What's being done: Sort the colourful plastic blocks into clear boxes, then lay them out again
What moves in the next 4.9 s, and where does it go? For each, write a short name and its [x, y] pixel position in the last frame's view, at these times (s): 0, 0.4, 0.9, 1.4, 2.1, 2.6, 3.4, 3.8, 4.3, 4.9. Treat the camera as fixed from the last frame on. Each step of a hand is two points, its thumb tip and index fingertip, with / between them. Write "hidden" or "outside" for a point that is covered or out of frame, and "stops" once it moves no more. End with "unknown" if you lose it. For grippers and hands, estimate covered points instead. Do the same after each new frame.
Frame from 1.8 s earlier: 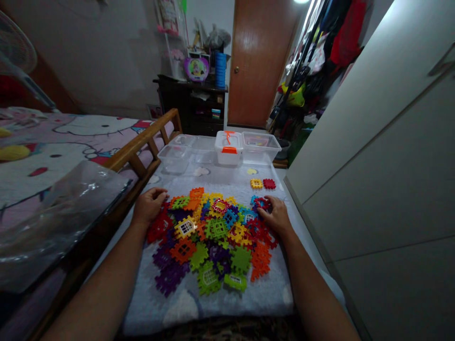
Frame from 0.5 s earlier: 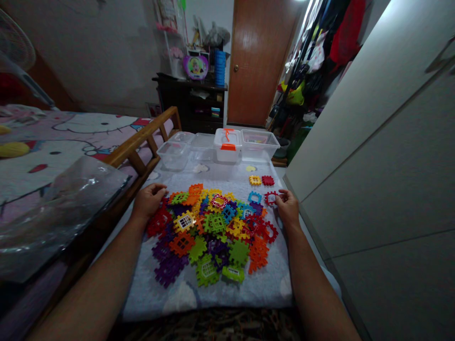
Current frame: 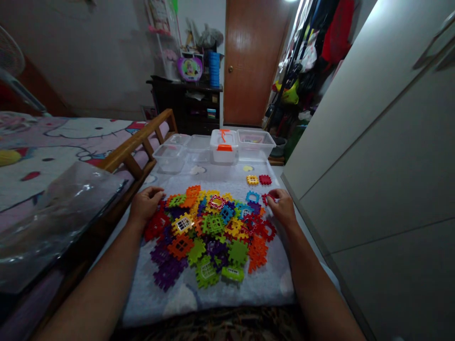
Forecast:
red open-frame block: [268, 200] [269, 200] [269, 200] [269, 200] [269, 200] [269, 199] [268, 200] [267, 198] [266, 175] [264, 178]
red open-frame block: [251, 224] [251, 224] [263, 200] [269, 199] [269, 200] [270, 199] [268, 199] [267, 198] [266, 175] [264, 177]
right hand: [268, 197]/[267, 196] [257, 233]/[245, 219] [268, 197]/[263, 198] [274, 192]/[271, 194] [270, 208]/[269, 192] [272, 205]/[270, 191] [273, 207]/[266, 192] [271, 205]/[268, 197] [268, 182]/[266, 174] [269, 184]/[266, 178]

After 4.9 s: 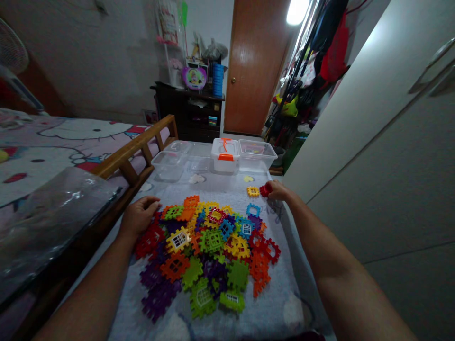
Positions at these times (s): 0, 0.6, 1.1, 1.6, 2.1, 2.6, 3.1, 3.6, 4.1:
right hand: [269, 197]/[266, 189] [269, 200]/[264, 185] [269, 197]/[266, 181] [281, 201]/[283, 192] [272, 205]/[268, 200] [256, 217]/[260, 220] [258, 219]/[263, 221] [258, 217]/[262, 219] [262, 218]/[262, 216]

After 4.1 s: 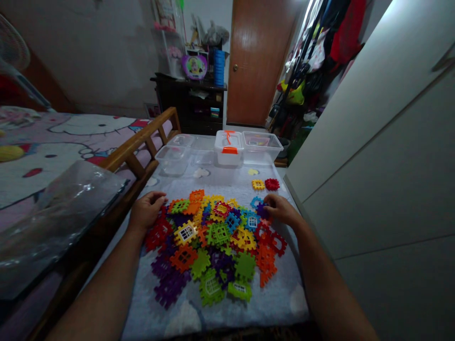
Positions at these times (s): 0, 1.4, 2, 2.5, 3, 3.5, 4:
purple square block: [262, 210] [258, 206] [263, 201] [265, 201] [252, 189] [243, 185] [243, 185]
right hand: [265, 208]/[265, 206] [265, 209]/[263, 201] [268, 201]/[268, 199] [262, 203]/[266, 197] [252, 196]/[251, 184] [250, 183]/[248, 169] [246, 190]/[242, 183]

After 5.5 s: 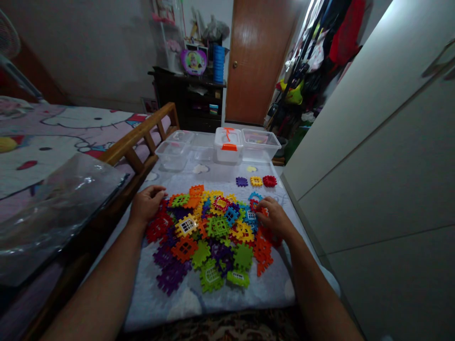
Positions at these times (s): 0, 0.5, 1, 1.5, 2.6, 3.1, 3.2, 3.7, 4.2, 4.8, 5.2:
red open-frame block: [255, 205] [256, 206] [256, 206] [256, 206] [265, 200] [270, 203] [270, 203] [270, 203] [272, 177] stops
red open-frame block: [273, 238] [273, 236] [276, 213] [270, 221] [266, 198] [270, 201] [270, 201] [270, 201] [272, 175] stops
right hand: [259, 211]/[257, 212] [278, 235]/[277, 234] [278, 215]/[279, 216] [271, 230]/[269, 216] [263, 207]/[263, 198] [269, 208]/[269, 200] [268, 208]/[269, 200] [270, 208]/[270, 201] [272, 184]/[271, 174] [270, 188]/[268, 174] [271, 186]/[267, 176]

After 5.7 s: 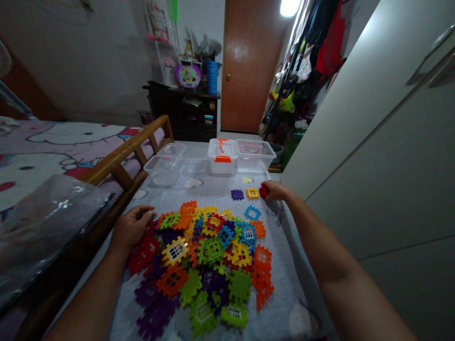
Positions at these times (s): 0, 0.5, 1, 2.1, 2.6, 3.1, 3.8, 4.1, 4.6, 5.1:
light blue block with white window: [248, 234] [248, 234] [248, 234] [262, 212] [265, 216] [260, 226] [258, 229] [258, 229] [261, 227] [264, 230]
light blue open-frame block: [252, 213] [252, 213] [252, 213] [252, 213] [252, 213] [252, 213] [256, 211] [265, 215] stops
right hand: [268, 200]/[261, 187] [268, 200]/[262, 190] [266, 211]/[261, 205] [262, 221]/[262, 206] [268, 222]/[265, 217] [268, 220]/[262, 214] [259, 209]/[262, 209] [264, 218]/[265, 215] [260, 218]/[263, 213] [260, 221]/[263, 213]

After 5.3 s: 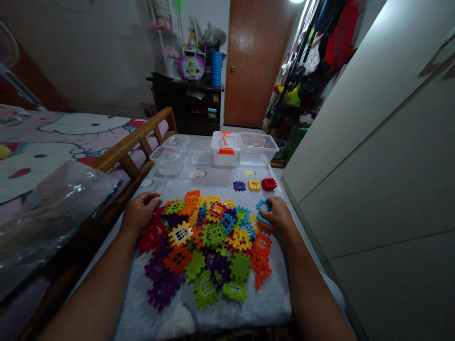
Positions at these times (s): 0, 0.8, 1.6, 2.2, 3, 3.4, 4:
light blue block with white window: [264, 220] [266, 220] [264, 220] [238, 189] [226, 187] stops
light blue open-frame block: [264, 207] [266, 222] [264, 222] [238, 191] [226, 188] stops
right hand: [261, 210]/[264, 204] [261, 227]/[265, 215] [260, 226]/[262, 214] [235, 196]/[235, 183] [227, 194]/[225, 182] [230, 190]/[230, 175] [240, 192]/[238, 183]

